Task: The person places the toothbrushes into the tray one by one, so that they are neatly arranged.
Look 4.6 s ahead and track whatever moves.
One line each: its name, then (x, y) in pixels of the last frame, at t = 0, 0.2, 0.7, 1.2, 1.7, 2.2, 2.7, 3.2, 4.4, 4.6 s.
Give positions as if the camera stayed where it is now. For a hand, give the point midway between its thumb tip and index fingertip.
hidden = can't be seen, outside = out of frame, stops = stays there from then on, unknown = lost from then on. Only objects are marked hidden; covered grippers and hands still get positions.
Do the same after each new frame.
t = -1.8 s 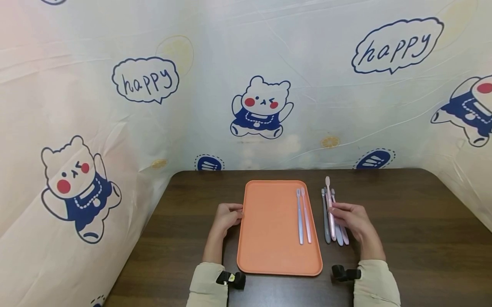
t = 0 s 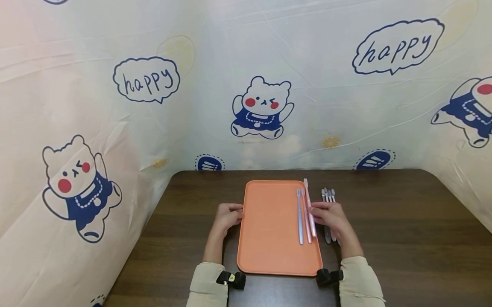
slim pink toothbrush: (310, 208) (307, 209) (304, 209) (300, 210) (297, 212) stops
right hand: (303, 208) (300, 208) (298, 209) (294, 211) (291, 212) (291, 211) (293, 209) (293, 206) (307, 205) (309, 205)

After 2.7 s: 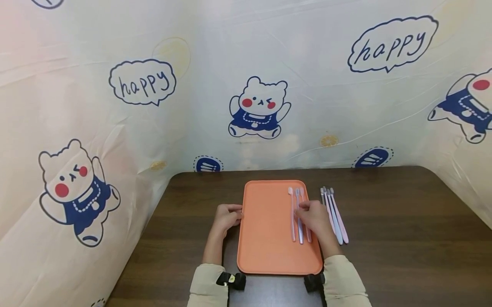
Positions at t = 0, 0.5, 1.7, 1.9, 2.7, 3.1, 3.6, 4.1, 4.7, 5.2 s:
right hand: (291, 209) (292, 206) (305, 204) (308, 204) (316, 204) (322, 205) (331, 206) (336, 209) (336, 214) (336, 215)

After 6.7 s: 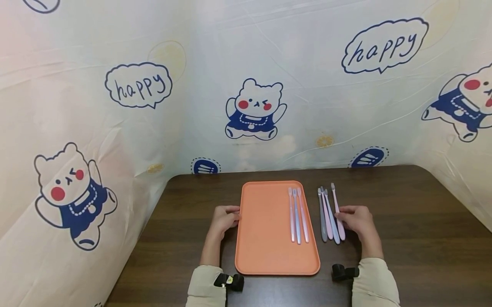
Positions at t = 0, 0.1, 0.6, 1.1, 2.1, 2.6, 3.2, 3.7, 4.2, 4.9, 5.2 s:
thick-handled pink toothbrush: (337, 211) (337, 211) (337, 209) (337, 207) (332, 205) (329, 205) (324, 205) (321, 205) (318, 205) (315, 205) (313, 205)
right hand: (331, 214) (331, 213) (330, 211) (330, 208) (326, 206) (323, 206) (318, 206) (316, 206) (312, 206) (310, 207) (307, 206)

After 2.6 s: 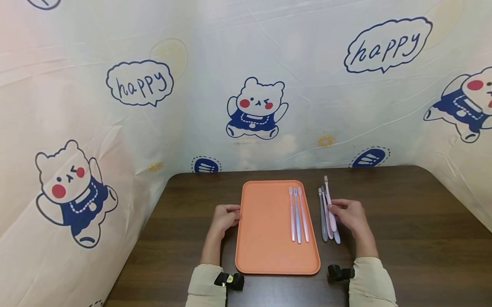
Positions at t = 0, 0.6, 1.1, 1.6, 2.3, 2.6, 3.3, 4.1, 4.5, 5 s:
thick-handled pink toothbrush: (330, 205) (325, 205) (322, 205) (319, 205) (316, 205) (313, 205) (308, 206) (301, 207) (299, 208) (295, 209)
right hand: (324, 206) (319, 206) (316, 206) (313, 206) (310, 206) (308, 206) (303, 207) (295, 209) (293, 210) (289, 211)

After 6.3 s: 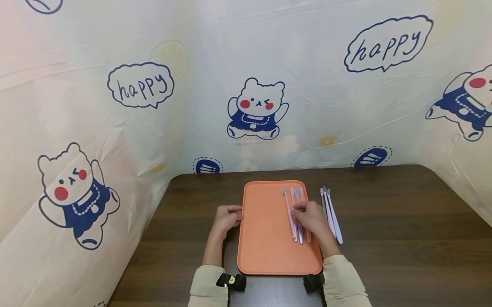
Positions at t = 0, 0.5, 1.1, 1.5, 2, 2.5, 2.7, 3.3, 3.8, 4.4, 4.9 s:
right hand: (287, 211) (293, 208) (295, 205) (297, 205) (307, 204) (319, 204) (322, 204) (330, 207) (330, 211) (330, 215) (331, 216)

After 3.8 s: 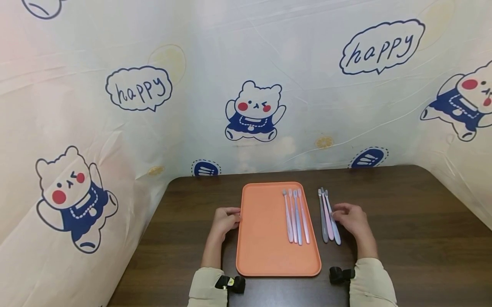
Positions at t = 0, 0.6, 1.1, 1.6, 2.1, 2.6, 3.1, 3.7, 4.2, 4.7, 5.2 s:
thick-handled light blue toothbrush: (332, 217) (332, 217) (331, 216) (333, 216) (334, 213) (334, 211) (333, 210) (327, 206) (321, 206) (317, 206) (315, 206)
right hand: (328, 212) (328, 215) (329, 216) (328, 218) (328, 216) (328, 213) (327, 211) (321, 207) (315, 206) (311, 206) (308, 206)

